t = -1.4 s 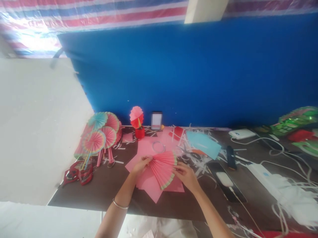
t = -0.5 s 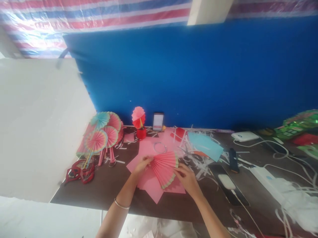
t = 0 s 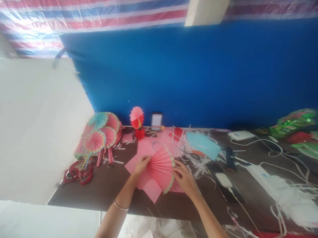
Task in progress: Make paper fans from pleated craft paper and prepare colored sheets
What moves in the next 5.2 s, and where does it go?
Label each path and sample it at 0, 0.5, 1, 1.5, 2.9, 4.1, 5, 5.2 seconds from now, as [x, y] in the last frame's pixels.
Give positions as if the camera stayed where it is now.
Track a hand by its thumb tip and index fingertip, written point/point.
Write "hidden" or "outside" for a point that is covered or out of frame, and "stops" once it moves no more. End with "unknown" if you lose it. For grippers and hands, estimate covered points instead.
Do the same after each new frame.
pink pleated paper fan with green edge: [161, 168] [160, 175] [159, 171] [161, 169] [176, 174] [158, 178] [130, 137] [128, 136]
left hand: [151, 156]/[151, 158] [155, 159]/[156, 159] [145, 155]/[145, 152] [151, 159]/[151, 153] [166, 178]/[166, 174] [151, 183]/[150, 186] [125, 145]/[124, 145] [124, 144]/[123, 145]
right hand: [174, 170]/[171, 172] [171, 173]/[169, 175] [171, 171]/[169, 173] [172, 168]/[171, 169] [169, 183]/[166, 166] [167, 169]/[165, 169] [172, 189]/[168, 183] [172, 187]/[168, 182]

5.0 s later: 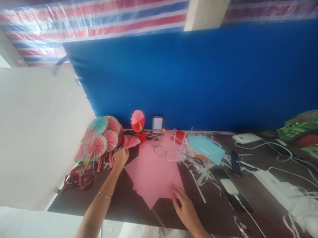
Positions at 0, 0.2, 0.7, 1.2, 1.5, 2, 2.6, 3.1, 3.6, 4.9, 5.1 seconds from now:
thin tape roll: [160, 151] [160, 151] [160, 151] [160, 151] [160, 151] [160, 151] [160, 151] [161, 152] [159, 143] stops
left hand: [126, 149]/[124, 149] [124, 148]/[123, 149] [125, 144]/[123, 145] [127, 143]/[125, 142] [128, 140]/[126, 140] [131, 145]/[130, 141] [134, 145]/[131, 144] [159, 157]/[161, 156] [156, 149]/[157, 144] [141, 160]/[142, 158] [141, 162]/[143, 159]
right hand: [174, 196]/[170, 189] [174, 194]/[170, 188] [174, 194]/[170, 192] [174, 194]/[170, 192] [173, 194]/[170, 192] [174, 194]/[170, 192] [174, 194]/[169, 193] [174, 194]/[170, 193] [176, 195]/[171, 194] [216, 161]/[213, 161] [217, 156]/[218, 160]

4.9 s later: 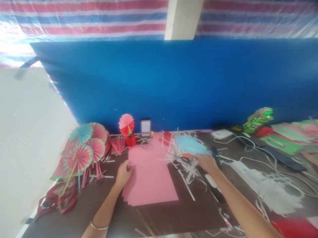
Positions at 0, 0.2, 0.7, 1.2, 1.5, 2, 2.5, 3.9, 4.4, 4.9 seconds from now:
light blue paper sheet: [194, 146] [192, 145] [201, 147] [204, 153] [189, 147] [150, 175] stops
left hand: [131, 167]/[132, 164] [131, 169]/[133, 165] [133, 170]/[136, 169] [133, 170]/[136, 169] [135, 170]/[137, 168] [132, 169]/[138, 165] [134, 175]/[143, 176] stops
right hand: [200, 159]/[197, 158] [201, 154]/[202, 157] [211, 138]/[212, 140] [205, 136]/[203, 141] [188, 141]/[187, 142] [165, 191]/[157, 187] [199, 160]/[195, 157] [195, 158]/[190, 151] [193, 156]/[191, 157] [193, 151]/[193, 154]

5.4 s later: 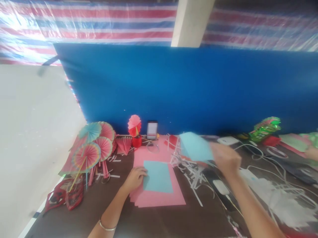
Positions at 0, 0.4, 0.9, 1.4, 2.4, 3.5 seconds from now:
light blue paper sheet: [158, 177] [157, 176] [155, 171] [154, 169] [157, 168] [157, 166]
light blue paper sheet: [195, 147] [187, 177] [163, 183] [156, 181] [155, 185] [156, 185]
left hand: [141, 175]/[149, 177] [140, 176]/[148, 172] [141, 173]/[147, 168] [147, 178]/[148, 168] [146, 178]/[148, 172] [145, 177]/[148, 172]
right hand: [211, 148]/[207, 145] [204, 173]/[202, 171] [169, 201]/[159, 198] [162, 194]/[157, 184] [161, 154]/[161, 154] [199, 164]/[195, 162]

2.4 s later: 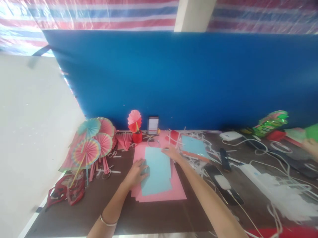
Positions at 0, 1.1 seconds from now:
right hand: [162, 149]/[162, 149] [200, 159]/[196, 157]

